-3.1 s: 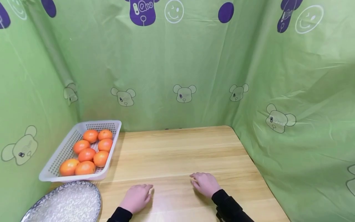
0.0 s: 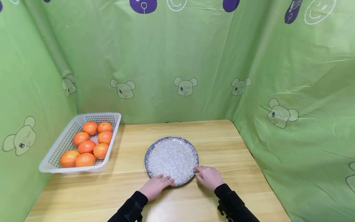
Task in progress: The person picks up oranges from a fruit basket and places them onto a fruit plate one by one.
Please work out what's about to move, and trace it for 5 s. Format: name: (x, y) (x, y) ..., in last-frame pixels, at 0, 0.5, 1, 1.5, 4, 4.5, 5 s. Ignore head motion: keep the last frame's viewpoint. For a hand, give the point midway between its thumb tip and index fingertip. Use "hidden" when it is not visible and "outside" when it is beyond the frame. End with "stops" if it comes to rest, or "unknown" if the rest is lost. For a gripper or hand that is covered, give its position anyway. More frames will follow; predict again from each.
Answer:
white plastic basket: (84, 143) (84, 143) (84, 145) (90, 163) stops
orange: (101, 151) (101, 151) (101, 151) (109, 171) (125, 150) (168, 169) (172, 175)
orange: (105, 138) (105, 138) (105, 138) (113, 155) hidden (114, 156) (114, 156)
orange: (87, 147) (87, 147) (87, 147) (93, 167) (96, 168) stops
orange: (85, 161) (85, 161) (85, 161) (91, 184) hidden (94, 186) (94, 186)
orange: (69, 159) (69, 159) (69, 159) (74, 182) (76, 184) stops
left hand: (170, 184) (132, 156) (105, 149) (119, 177) (132, 153) (173, 165) (172, 169)
right hand: (196, 171) (196, 171) (196, 170) (196, 169) (192, 166) (170, 170) (170, 175)

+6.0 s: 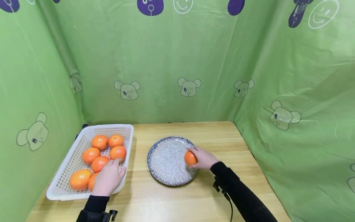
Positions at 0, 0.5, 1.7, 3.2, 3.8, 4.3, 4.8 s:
orange: (191, 158) (185, 144) stops
orange: (118, 154) (118, 154) (118, 154) hidden (120, 146) (152, 155) (172, 168)
right hand: (190, 158) (184, 145) (199, 155) (204, 173) (200, 169) (185, 163) (171, 170)

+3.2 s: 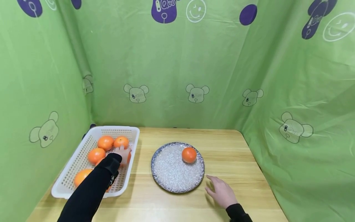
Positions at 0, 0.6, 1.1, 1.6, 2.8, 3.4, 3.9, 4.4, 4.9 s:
orange: hidden (124, 148) (156, 159) (175, 174) (201, 181) (196, 159) (194, 157) (196, 160) (196, 160)
right hand: (207, 182) (203, 177) (189, 170) (173, 177) (199, 180) (194, 159) (192, 156) (192, 155) (196, 158)

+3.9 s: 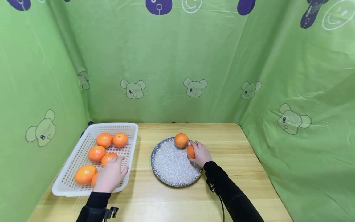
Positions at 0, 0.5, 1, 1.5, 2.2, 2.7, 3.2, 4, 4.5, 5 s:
orange: (110, 161) (110, 161) (110, 161) (110, 161) (111, 162) hidden hidden (176, 166) (186, 169) (196, 172)
left hand: (127, 162) (127, 162) (127, 161) (126, 161) (120, 156) unknown
right hand: (191, 150) (191, 150) (196, 153) (210, 160) (210, 160) (209, 159) (195, 154) (174, 167) (183, 169) (193, 170)

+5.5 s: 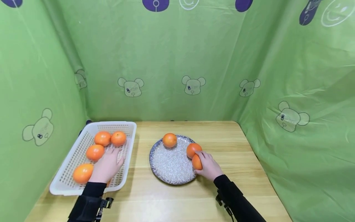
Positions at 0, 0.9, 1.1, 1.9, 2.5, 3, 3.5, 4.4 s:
orange: (199, 162) (195, 155) (195, 153) (195, 149) stops
orange: (101, 178) (101, 178) (101, 178) (101, 178) (101, 178) (101, 178) (105, 169) (170, 158)
left hand: (124, 149) (126, 152) (126, 153) (125, 154) (115, 157) (110, 175) (114, 163) (175, 155)
right hand: (196, 160) (193, 154) (193, 154) (209, 156) (209, 157) (209, 157) (208, 157) (177, 159)

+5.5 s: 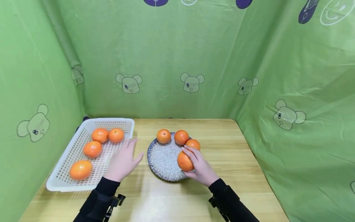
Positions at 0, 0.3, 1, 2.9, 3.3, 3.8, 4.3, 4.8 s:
orange: (186, 160) (197, 159) (193, 161) stops
orange: (81, 170) (81, 170) (81, 170) hidden (95, 159) (147, 148) (171, 158) (175, 162)
left hand: (142, 145) (125, 146) (123, 149) unknown
right hand: (184, 160) (194, 158) (190, 160) (195, 161) (192, 160) (176, 159) (171, 161) (173, 164)

